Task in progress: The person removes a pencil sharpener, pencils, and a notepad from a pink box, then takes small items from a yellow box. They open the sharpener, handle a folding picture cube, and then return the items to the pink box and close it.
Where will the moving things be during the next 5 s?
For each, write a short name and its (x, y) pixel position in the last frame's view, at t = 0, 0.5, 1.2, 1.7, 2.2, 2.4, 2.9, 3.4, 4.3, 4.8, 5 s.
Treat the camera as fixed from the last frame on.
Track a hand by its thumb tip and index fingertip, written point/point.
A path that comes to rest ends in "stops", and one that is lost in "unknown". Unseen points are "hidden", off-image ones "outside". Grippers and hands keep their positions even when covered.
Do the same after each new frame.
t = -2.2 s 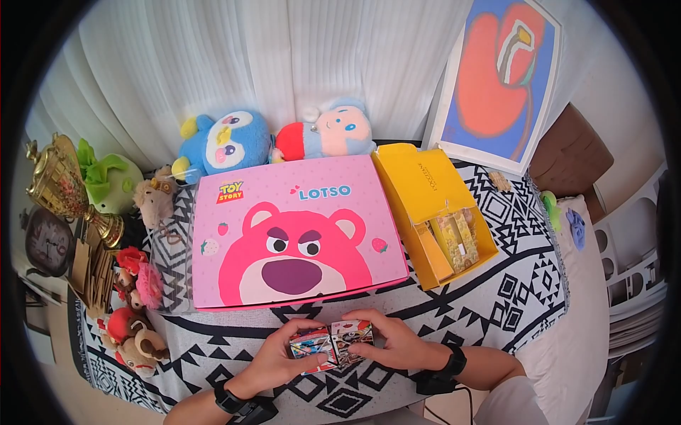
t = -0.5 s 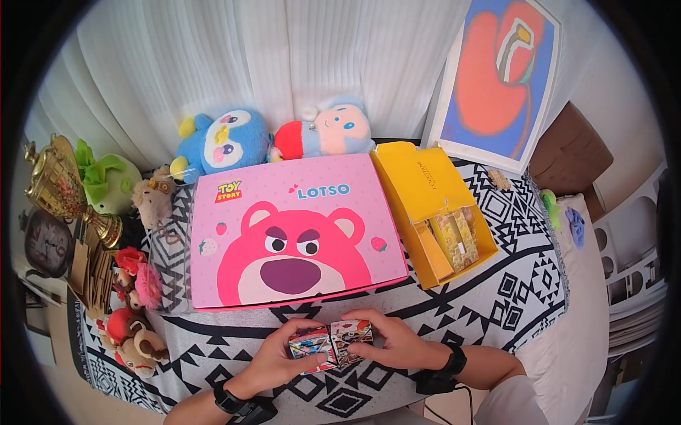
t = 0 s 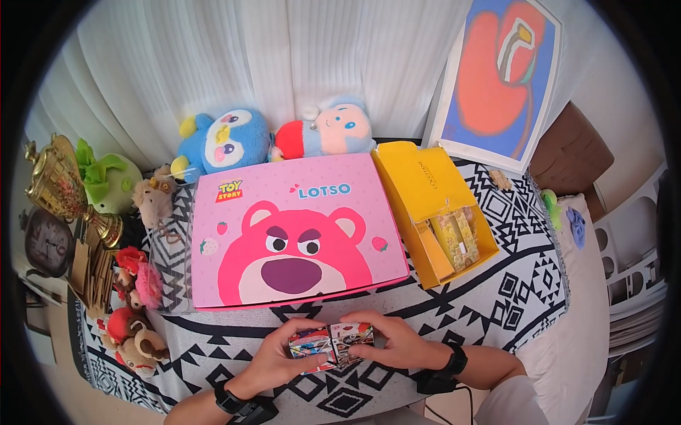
colorful folding picture cube: (332, 346) (332, 346) (332, 347) (332, 347) (332, 346) (332, 347) (332, 346) (332, 346) (336, 340) (342, 326) (348, 325)
left hand: (327, 360)/(325, 327) (327, 360)/(324, 326) (328, 360)/(323, 327) (328, 360)/(324, 327) (327, 360)/(324, 326) (327, 360)/(324, 326) (328, 360)/(324, 327) (328, 360)/(323, 327) (322, 364)/(323, 320) (313, 354)/(312, 308) (314, 351)/(313, 310)

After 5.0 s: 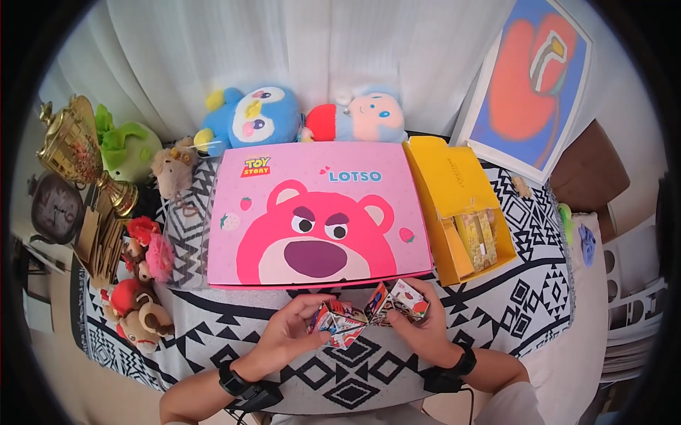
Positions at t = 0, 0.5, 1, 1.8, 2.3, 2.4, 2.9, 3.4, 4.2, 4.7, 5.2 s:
colorful folding picture cube: (367, 314) (371, 318) (352, 315) (350, 321) (354, 324) (353, 329) (346, 344) (345, 344) (350, 352) (352, 331) (351, 333)
left hand: (330, 339)/(333, 297) (339, 355)/(338, 303) (334, 341)/(329, 293) (339, 355)/(335, 293) (342, 360)/(337, 292) (345, 364)/(337, 294) (347, 376)/(332, 304) (350, 376)/(342, 311) (344, 373)/(363, 318) (352, 374)/(333, 296) (337, 353)/(336, 310)
right hand: (388, 316)/(399, 281) (390, 314)/(405, 275) (409, 326)/(393, 278) (367, 349)/(375, 288) unknown

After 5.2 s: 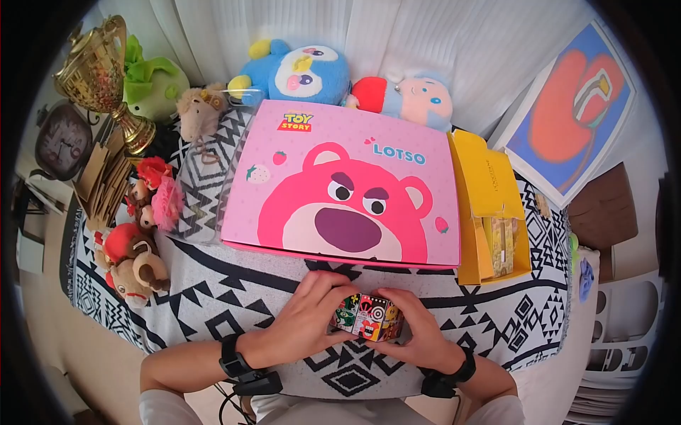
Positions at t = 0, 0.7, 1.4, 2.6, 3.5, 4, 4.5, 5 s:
colorful folding picture cube: (368, 317) (369, 317) (367, 317) (368, 318) (370, 321) (389, 314) stops
left hand: (348, 336)/(358, 290) (350, 337)/(363, 292) (348, 338)/(365, 293) (350, 336)/(360, 292) (357, 345)/(361, 293) (357, 342)/(353, 283) (359, 353)/(354, 273) (353, 344)/(360, 278)

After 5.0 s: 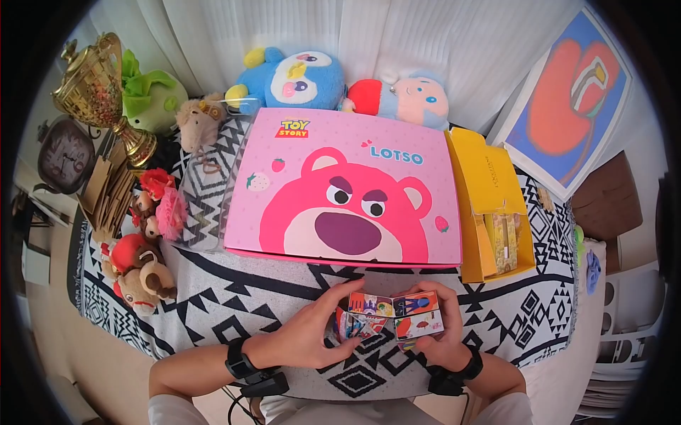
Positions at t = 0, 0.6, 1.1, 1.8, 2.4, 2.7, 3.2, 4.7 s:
colorful folding picture cube: (390, 318) (392, 314) (382, 315) (379, 313) (375, 309) (378, 307) (372, 316) (367, 324)
left hand: (357, 346)/(361, 280) (356, 337)/(368, 296) (354, 332)/(366, 291) (355, 330)/(362, 288) (360, 337)/(362, 283) (362, 346)/(366, 280) (361, 335)/(366, 290) (354, 327)/(355, 289)
right hand: (411, 344)/(423, 283) (452, 304)/(421, 272) (428, 300)/(417, 276) (399, 323)/(417, 273) (400, 317)/(416, 272) (400, 314)/(418, 269) (398, 329)/(411, 277) (387, 364)/(402, 302)

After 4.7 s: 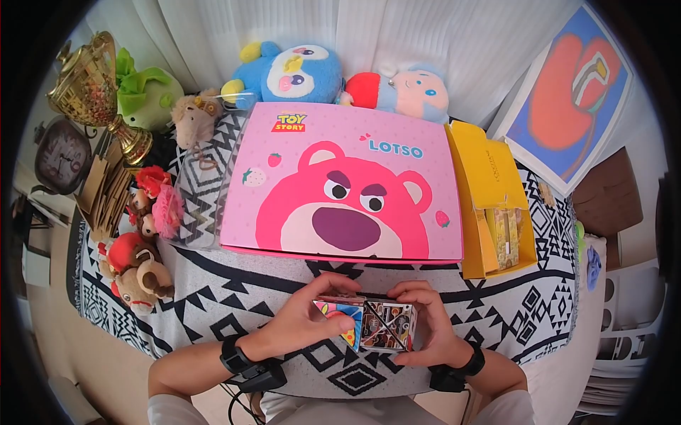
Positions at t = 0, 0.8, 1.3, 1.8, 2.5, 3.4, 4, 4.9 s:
colorful folding picture cube: (366, 322) (376, 317) (379, 313) (389, 313) (374, 325) (384, 313) (376, 322) (375, 336)
left hand: (353, 325)/(354, 286) (363, 357)/(373, 286) (359, 345)/(361, 262) (360, 347)/(361, 268) (360, 359)/(381, 289) (358, 334)/(356, 259) (362, 358)/(360, 262) (362, 357)/(370, 292)
right hand: (387, 362)/(403, 299) (385, 342)/(395, 282) (382, 345)/(400, 285) (393, 349)/(427, 273) (389, 362)/(391, 295) (393, 347)/(415, 279) (393, 362)/(401, 280) (382, 367)/(379, 290)

